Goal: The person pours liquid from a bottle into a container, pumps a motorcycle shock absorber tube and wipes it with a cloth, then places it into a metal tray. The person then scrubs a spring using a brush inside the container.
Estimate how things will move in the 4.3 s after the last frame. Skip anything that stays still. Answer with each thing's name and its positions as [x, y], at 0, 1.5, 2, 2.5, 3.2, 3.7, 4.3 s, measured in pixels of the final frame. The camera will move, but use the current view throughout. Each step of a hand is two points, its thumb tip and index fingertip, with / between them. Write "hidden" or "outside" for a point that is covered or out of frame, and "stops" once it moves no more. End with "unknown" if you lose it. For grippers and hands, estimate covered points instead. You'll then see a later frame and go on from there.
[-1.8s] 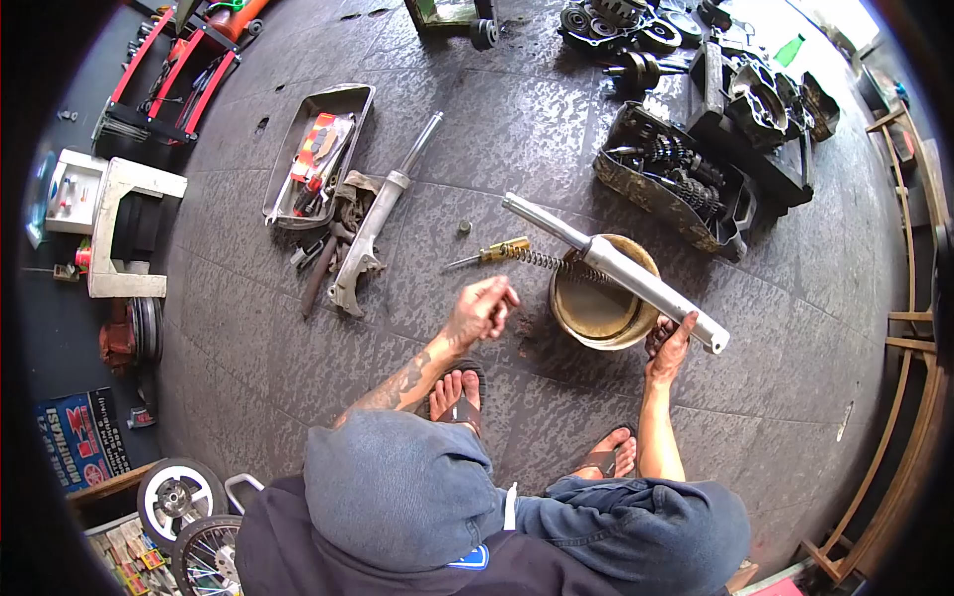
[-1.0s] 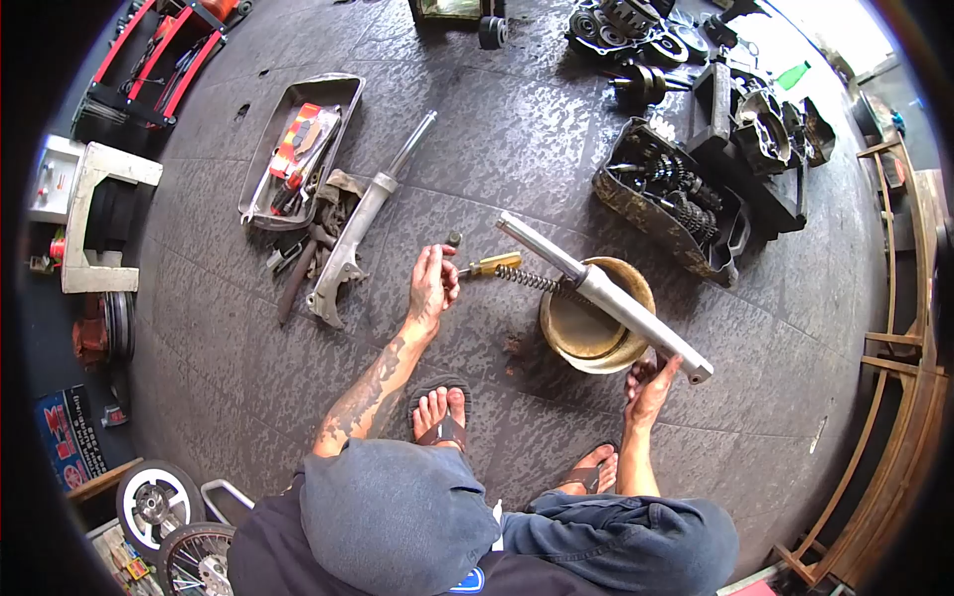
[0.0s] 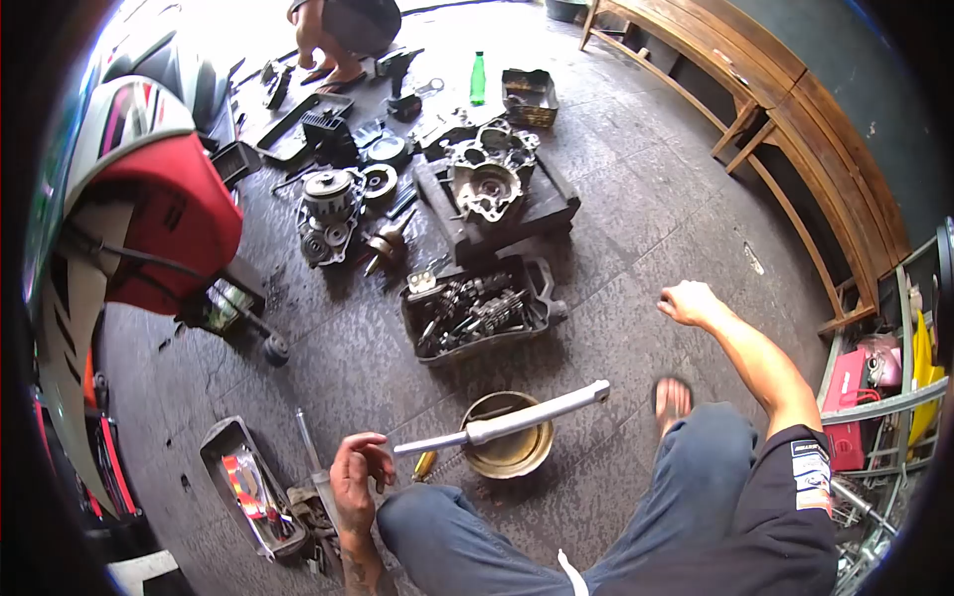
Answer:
green plastic bottle: [479, 79] [479, 79] [479, 79] [483, 72] [757, 261] [742, 541] outside
black cut-open jerrycan container: [529, 97] [529, 97] [529, 97] [574, 102] [682, 128] [682, 246] [500, 553]
left hand: [354, 450]/[381, 440] [576, 48]/[584, 63] [504, 49]/[476, 38] [492, 53]/[485, 51] [794, 224]/[794, 232] [779, 557]/[767, 570] unknown
right hand: [659, 300]/[667, 293] [653, 114]/[651, 123] [553, 113]/[557, 121] [609, 116]/[607, 119] [728, 143]/[722, 146] [746, 245]/[730, 236] [583, 499]/[545, 492]

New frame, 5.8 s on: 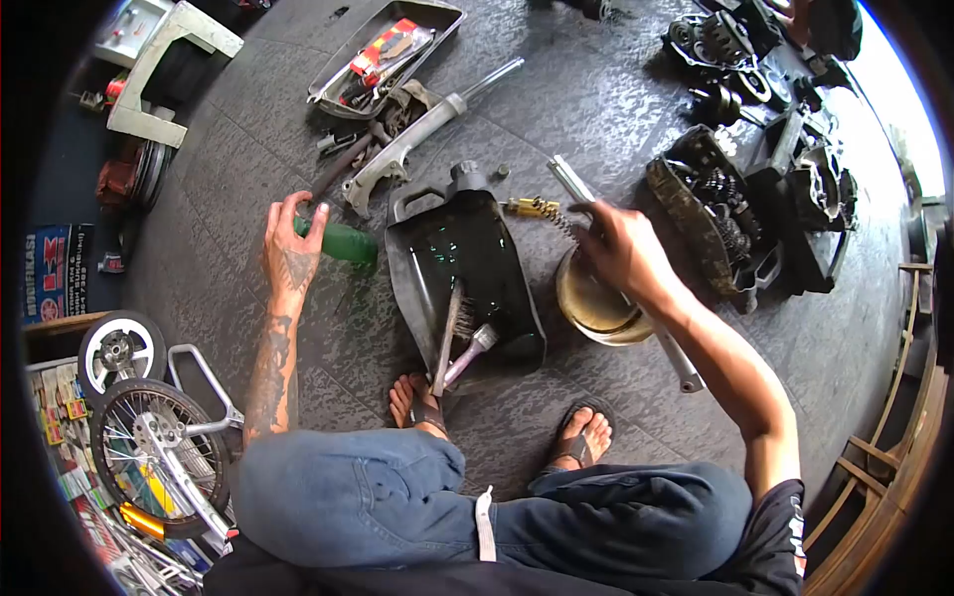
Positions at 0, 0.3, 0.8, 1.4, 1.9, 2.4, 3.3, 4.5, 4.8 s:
silver shock absorber fork tube: [626, 268] [634, 271] [624, 262] [679, 322] [673, 355] [686, 367] [659, 319] [547, 232] [552, 235]
long metal coil spring: [558, 221] [558, 221] [558, 221] [586, 247] [556, 224] [578, 251] [574, 224] stops
left hand: [323, 207]/[307, 195] [320, 211]/[301, 196] [413, 216]/[403, 193] [559, 207]/[543, 204] [504, 172]/[498, 183] [540, 198]/[534, 211] [589, 367]/[608, 298] [468, 232]/[437, 224] [491, 244]/[458, 227]
right hand: [580, 228]/[584, 211] [632, 243]/[646, 203] [621, 287]/[640, 235] [668, 351]/[694, 302] [668, 383]/[685, 344] [675, 395]/[695, 357] [661, 347]/[653, 292] [304, 154]/[354, 202] [315, 146]/[368, 200]

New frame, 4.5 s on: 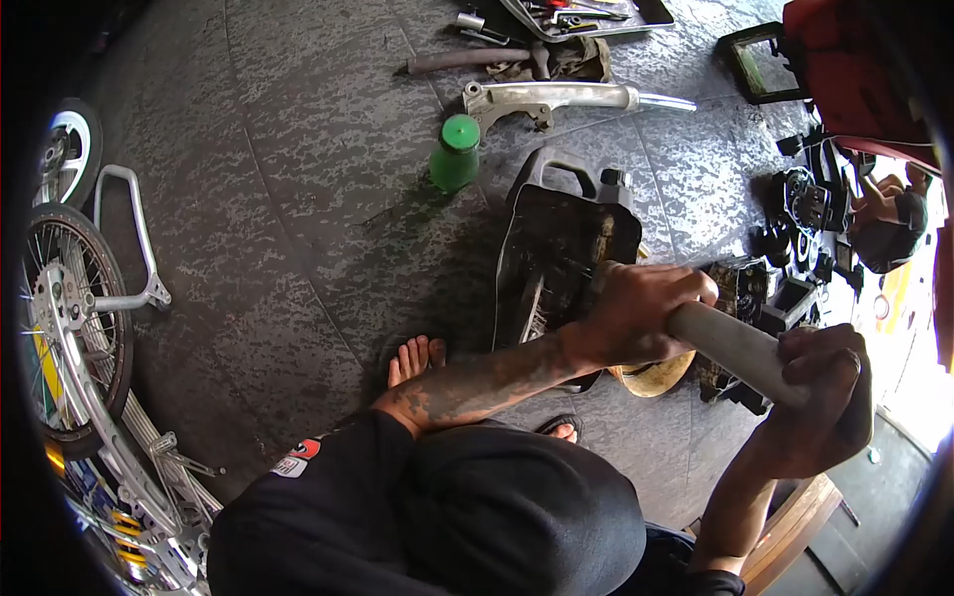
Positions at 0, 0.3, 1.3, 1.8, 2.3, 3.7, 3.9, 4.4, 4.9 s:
silver shock absorber fork tube: [718, 337] [721, 336] [661, 296] [654, 295] [690, 329] [679, 307] [663, 297] [660, 291] [677, 297]
left hand: [692, 312]/[684, 292] [699, 332]/[693, 305] [588, 291]/[605, 258] [566, 281]/[584, 265] [640, 329]/[648, 260] [637, 268]/[609, 262] [634, 267]/[609, 264] [631, 261]/[605, 263] [628, 261]/[600, 260]
right hand: [848, 344]/[800, 362] [848, 342]/[794, 357] [707, 293]/[717, 293] [734, 291]/[735, 298] [784, 336]/[783, 346] [774, 344]/[785, 331] [742, 326]/[756, 316] [737, 319]/[751, 306] [786, 334]/[788, 329]

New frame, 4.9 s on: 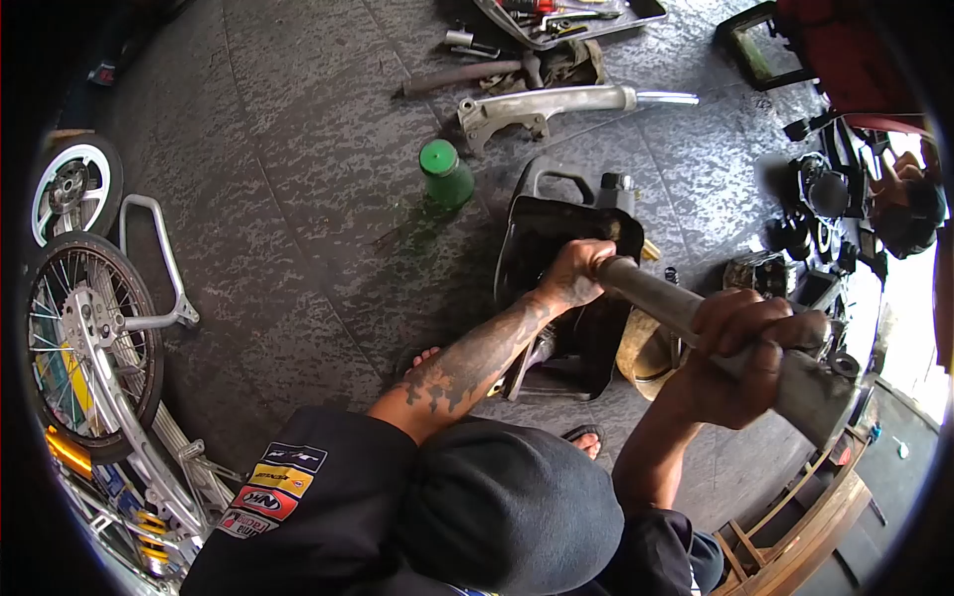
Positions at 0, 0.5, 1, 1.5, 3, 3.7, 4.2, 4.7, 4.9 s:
left hand: [630, 266]/[602, 267] [625, 280]/[609, 269] [629, 264]/[607, 266] [622, 269]/[602, 268] [625, 272]/[605, 272] [612, 277]/[605, 267] [618, 273]/[601, 272] [609, 274]/[606, 271] [612, 280]/[606, 267]
right hand: [770, 342]/[779, 335] [745, 352]/[751, 337] [714, 324]/[723, 307] [768, 351]/[771, 334] [739, 347]/[754, 330] [766, 339]/[774, 335] [718, 319]/[729, 319] [728, 318]/[745, 326] [765, 354]/[775, 353]

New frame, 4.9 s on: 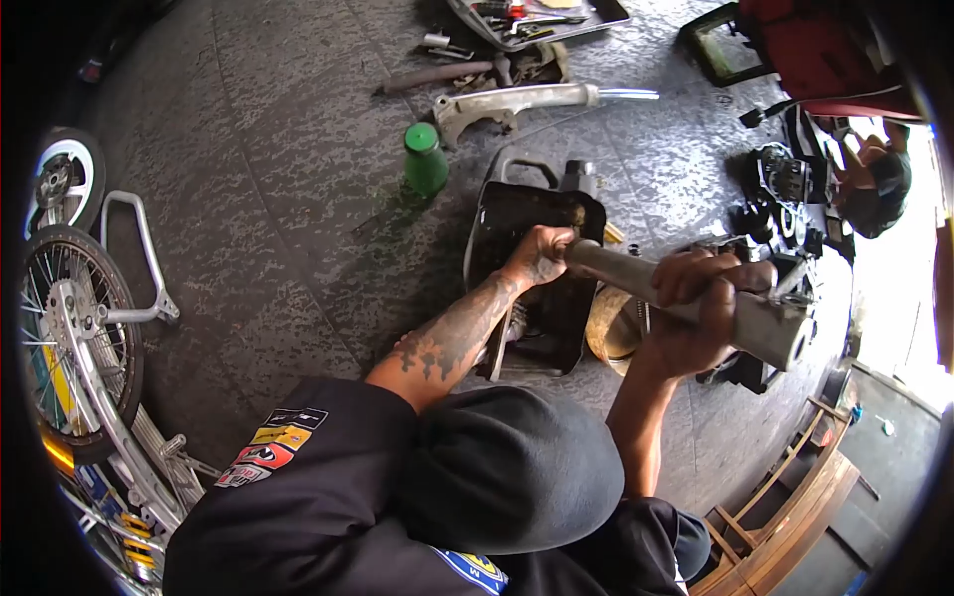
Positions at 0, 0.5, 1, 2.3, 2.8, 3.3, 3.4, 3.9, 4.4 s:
silver shock absorber fork tube: [634, 277] [612, 263] [640, 278] [625, 284] [610, 271] [645, 286] [652, 292] [743, 381] [698, 389]
left hand: [579, 259]/[573, 247] [569, 264]/[575, 252] [579, 254]/[577, 250] [584, 264]/[569, 257] [578, 258]/[569, 256] [575, 262]/[573, 254] [578, 262]/[574, 254] [588, 293]/[601, 233] [544, 268]/[551, 258]
right hand: [719, 279]/[730, 283] [661, 257]/[678, 257] [713, 275]/[732, 279] [697, 294]/[708, 283] [657, 268]/[673, 275] [728, 298]/[739, 306] [743, 304]/[752, 309] [839, 426]/[836, 411] [772, 382]/[788, 375]

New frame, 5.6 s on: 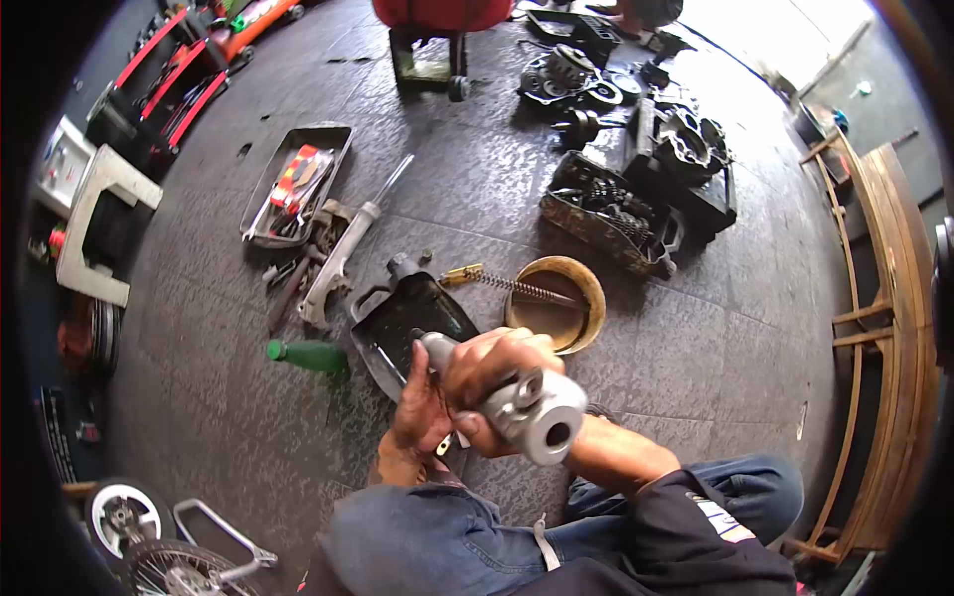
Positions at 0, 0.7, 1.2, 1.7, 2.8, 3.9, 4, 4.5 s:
silver shock absorber fork tube: [474, 378] [492, 394] [512, 393] [545, 368] [541, 297] [537, 327] [560, 332] [553, 398]
left hand: [407, 346]/[477, 344] [503, 383]/[512, 396] [542, 397]/[545, 409] [535, 417]/[540, 437] [389, 342]/[400, 343] [438, 349]/[426, 340] [420, 339]/[406, 339] [364, 299]/[362, 292]
right hand: [448, 408]/[475, 384] [604, 493]/[575, 489] [561, 429]/[546, 393] [575, 407]/[580, 375] [602, 299]/[567, 263] [609, 326]/[579, 295] [630, 347]/[608, 309] [582, 435]/[584, 403]

